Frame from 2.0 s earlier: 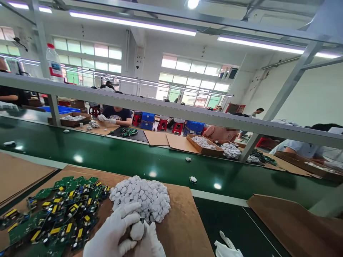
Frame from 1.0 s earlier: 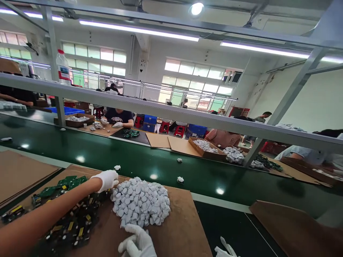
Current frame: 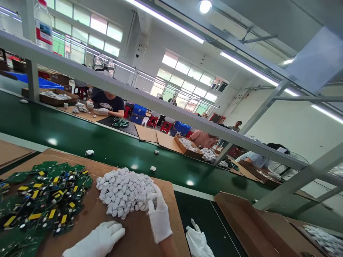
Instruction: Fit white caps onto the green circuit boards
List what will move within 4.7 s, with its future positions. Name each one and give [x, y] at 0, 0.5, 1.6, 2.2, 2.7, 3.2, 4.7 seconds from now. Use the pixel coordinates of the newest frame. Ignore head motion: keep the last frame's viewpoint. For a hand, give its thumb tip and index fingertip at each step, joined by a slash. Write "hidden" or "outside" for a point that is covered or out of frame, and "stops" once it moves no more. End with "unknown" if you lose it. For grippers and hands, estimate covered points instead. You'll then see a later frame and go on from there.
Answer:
green circuit board: hidden hidden [108, 238] [117, 223] hidden hidden [106, 244]
white plastic cap: hidden [148, 196] [121, 215] [120, 224] hidden hidden hidden
right hand: [146, 196]/[147, 192] [149, 185]/[150, 182] [129, 208]/[122, 209] [125, 215]/[120, 214] unknown

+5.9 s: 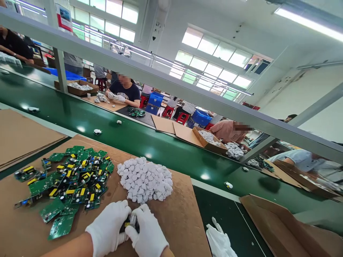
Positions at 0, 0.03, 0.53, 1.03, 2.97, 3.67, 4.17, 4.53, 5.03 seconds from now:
green circuit board: [129, 223] [129, 224] [141, 202] [136, 210] [140, 209] [139, 213] [139, 211] [140, 209] [136, 204]
white plastic cap: [133, 220] [134, 220] [137, 214] [139, 208] [136, 210] hidden hidden [141, 203] [140, 209]
left hand: [123, 229]/[127, 220] [123, 229]/[128, 219] [130, 211]/[145, 202] [130, 215]/[145, 201] [137, 199]/[142, 201] [132, 210]/[144, 198] [136, 210]/[143, 197] [130, 206]/[141, 191] [136, 207]/[142, 192]
right hand: [132, 227]/[129, 218] [134, 225]/[132, 211] [138, 201]/[133, 198] unknown

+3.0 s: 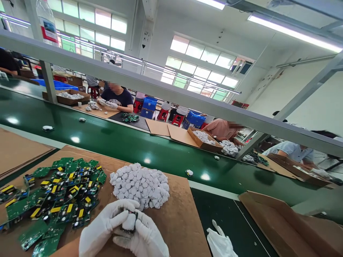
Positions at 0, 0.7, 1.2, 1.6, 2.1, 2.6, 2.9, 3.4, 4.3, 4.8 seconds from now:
green circuit board: [132, 221] [132, 226] [133, 223] [133, 221] [129, 215] [132, 213] [132, 220] [129, 224] [129, 223] [130, 216]
white plastic cap: [129, 222] hidden hidden [135, 214] [133, 221] [132, 219] [129, 223] [131, 227] [132, 226] [132, 221]
left hand: [129, 210]/[136, 212] [126, 223]/[137, 208] [130, 222]/[136, 207] [122, 219]/[133, 200] [128, 219]/[135, 201] [131, 215]/[137, 205] [127, 231]/[138, 210] [129, 229]/[140, 215] [129, 233]/[140, 216] [131, 226]/[139, 210]
right hand: [133, 212]/[125, 213] [137, 213]/[129, 211] [141, 220]/[133, 215] [141, 217]/[132, 204] [137, 208]/[128, 209] [134, 211]/[127, 206] [135, 212]/[127, 210] unknown

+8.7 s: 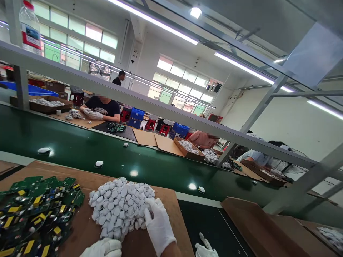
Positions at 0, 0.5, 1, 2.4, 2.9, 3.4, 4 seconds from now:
right hand: [144, 205]/[143, 195] [166, 210]/[165, 204] [136, 215]/[135, 212] [121, 236]/[112, 234] unknown

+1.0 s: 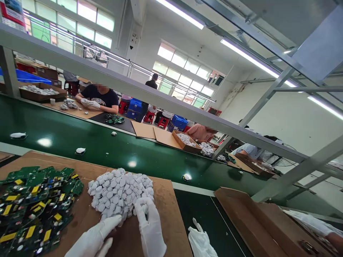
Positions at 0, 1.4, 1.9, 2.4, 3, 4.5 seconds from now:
white plastic cap: hidden hidden hidden hidden [125, 231] [109, 247]
left hand: [101, 245]/[110, 211] [109, 239]/[121, 234] [79, 188]/[83, 186] outside/[107, 250] outside/[112, 234] outside/[103, 238]
right hand: [134, 203]/[134, 201] [120, 222]/[112, 220] unknown

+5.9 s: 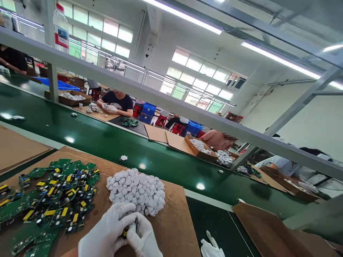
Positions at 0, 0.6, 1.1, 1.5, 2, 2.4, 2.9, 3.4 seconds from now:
green circuit board: [129, 230] [125, 236] [131, 229] [133, 232] [132, 231] [130, 225] [132, 221] [129, 228]
white plastic cap: hidden [129, 235] [131, 222] [132, 222] [134, 222] [133, 227] stops
left hand: [124, 227]/[138, 217] [121, 234]/[136, 221] [130, 235]/[135, 212] [124, 226]/[138, 218] [127, 238]/[137, 216] [128, 235]/[136, 212] [131, 222]/[139, 214] [124, 238]/[135, 228]
right hand: [129, 223]/[125, 223] [133, 221]/[128, 232] unknown

